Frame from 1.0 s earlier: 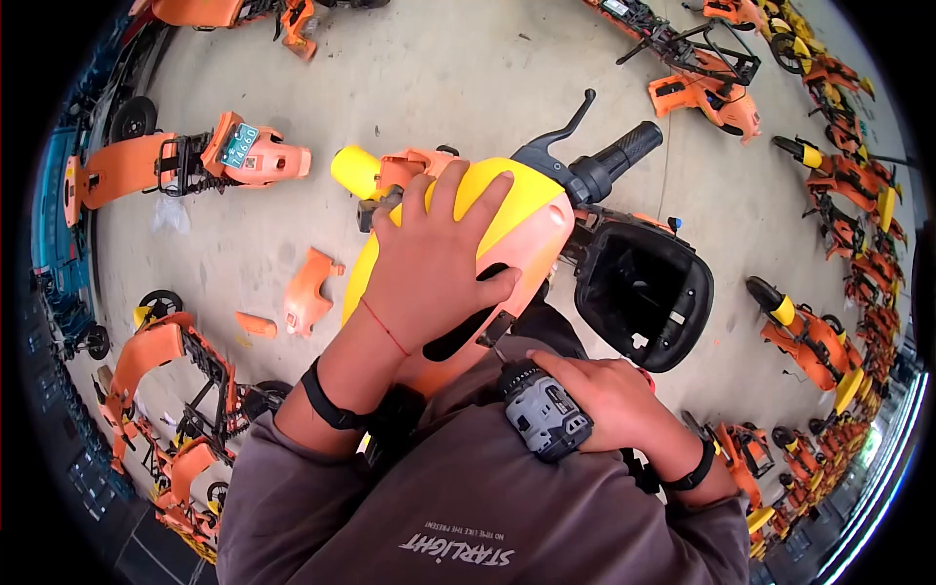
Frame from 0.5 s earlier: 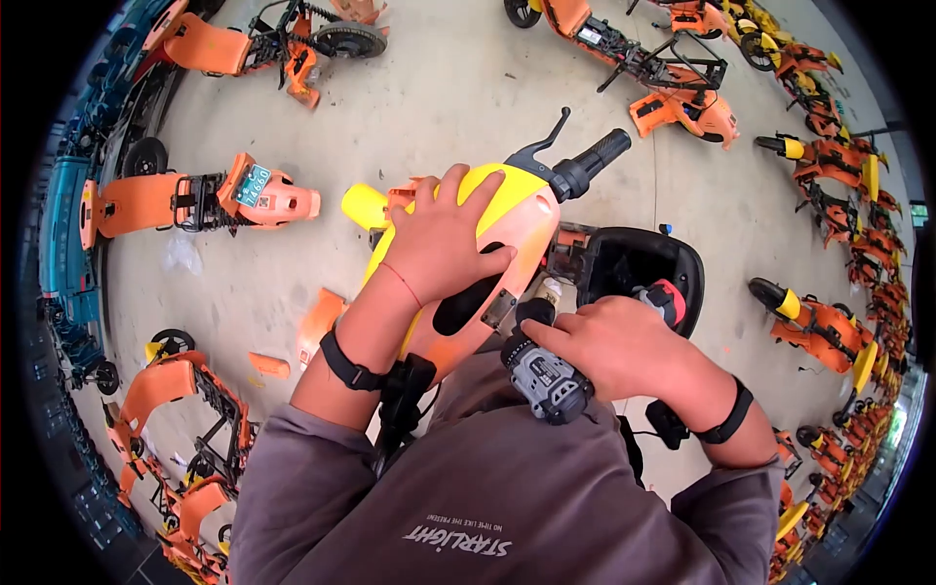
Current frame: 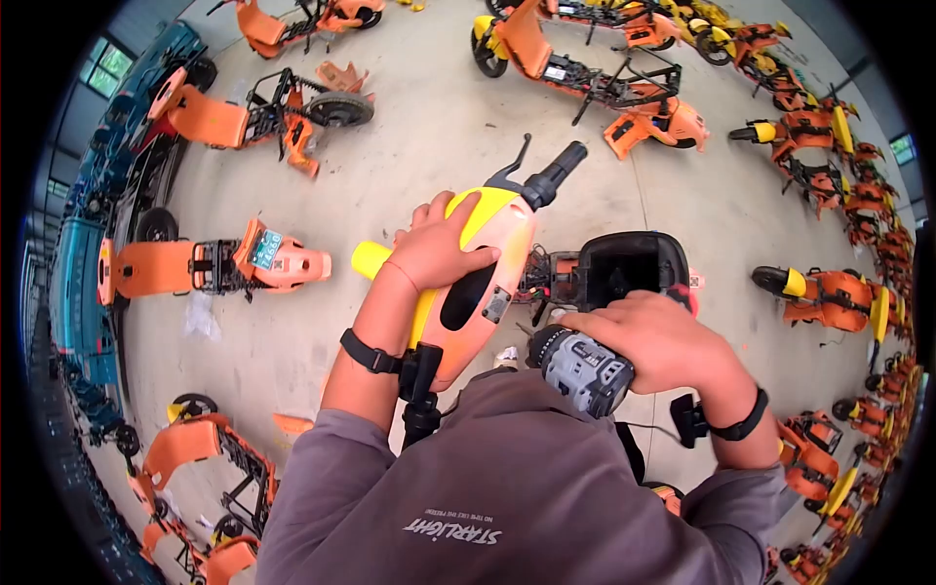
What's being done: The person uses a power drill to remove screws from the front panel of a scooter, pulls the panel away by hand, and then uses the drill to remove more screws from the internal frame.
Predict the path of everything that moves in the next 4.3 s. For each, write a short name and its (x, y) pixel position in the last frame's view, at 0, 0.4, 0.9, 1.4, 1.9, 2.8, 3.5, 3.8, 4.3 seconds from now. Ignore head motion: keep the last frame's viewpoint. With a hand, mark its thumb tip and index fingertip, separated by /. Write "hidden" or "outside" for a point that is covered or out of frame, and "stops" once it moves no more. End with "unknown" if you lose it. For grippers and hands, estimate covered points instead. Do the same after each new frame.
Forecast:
gray and black cordless power drill: (584, 370) (644, 401) (620, 434) (601, 457) (585, 469) (628, 487) (644, 482) hidden hidden
left hand: (495, 256)/(473, 193) (492, 265)/(480, 198) (486, 318)/(506, 236) (490, 318)/(502, 230) (486, 324)/(490, 226) (536, 301)/(555, 243) (581, 292)/(576, 276) (580, 267)/(574, 258) (613, 300)/(614, 288)
right hand: (619, 365)/(570, 320) (641, 423)/(646, 391) (573, 488)/(574, 490) (586, 468)/(590, 464) (579, 483)/(579, 480) (620, 499)/(618, 499) (635, 489)/(636, 486) (707, 497)/(719, 498) (667, 497)/(685, 491)

